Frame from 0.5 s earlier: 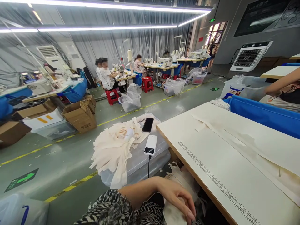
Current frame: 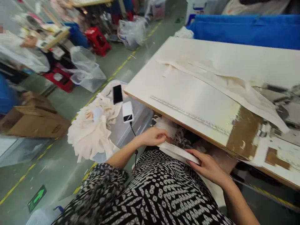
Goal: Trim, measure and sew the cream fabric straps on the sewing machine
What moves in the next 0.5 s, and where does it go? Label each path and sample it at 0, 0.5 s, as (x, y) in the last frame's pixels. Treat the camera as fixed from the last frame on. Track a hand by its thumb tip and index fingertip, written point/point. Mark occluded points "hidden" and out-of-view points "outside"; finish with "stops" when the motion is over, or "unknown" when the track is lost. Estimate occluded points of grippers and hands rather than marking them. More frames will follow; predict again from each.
long cream fabric strap: (179, 153) (165, 130)
left hand: (168, 142)/(169, 141) (148, 123)/(149, 118)
right hand: (192, 163)/(186, 153) (189, 150)/(189, 141)

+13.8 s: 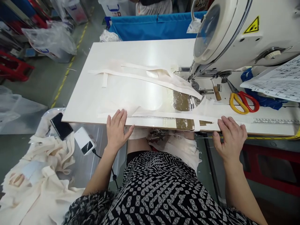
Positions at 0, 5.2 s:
long cream fabric strap: (171, 114) (147, 113)
right hand: (214, 131)/(217, 120) (195, 132)/(198, 122)

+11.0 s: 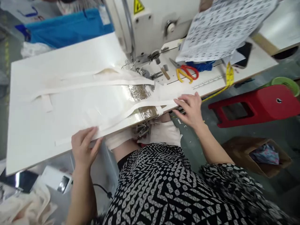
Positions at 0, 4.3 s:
long cream fabric strap: (134, 108) (37, 160)
right hand: (173, 110)/(172, 101) (85, 149)/(90, 137)

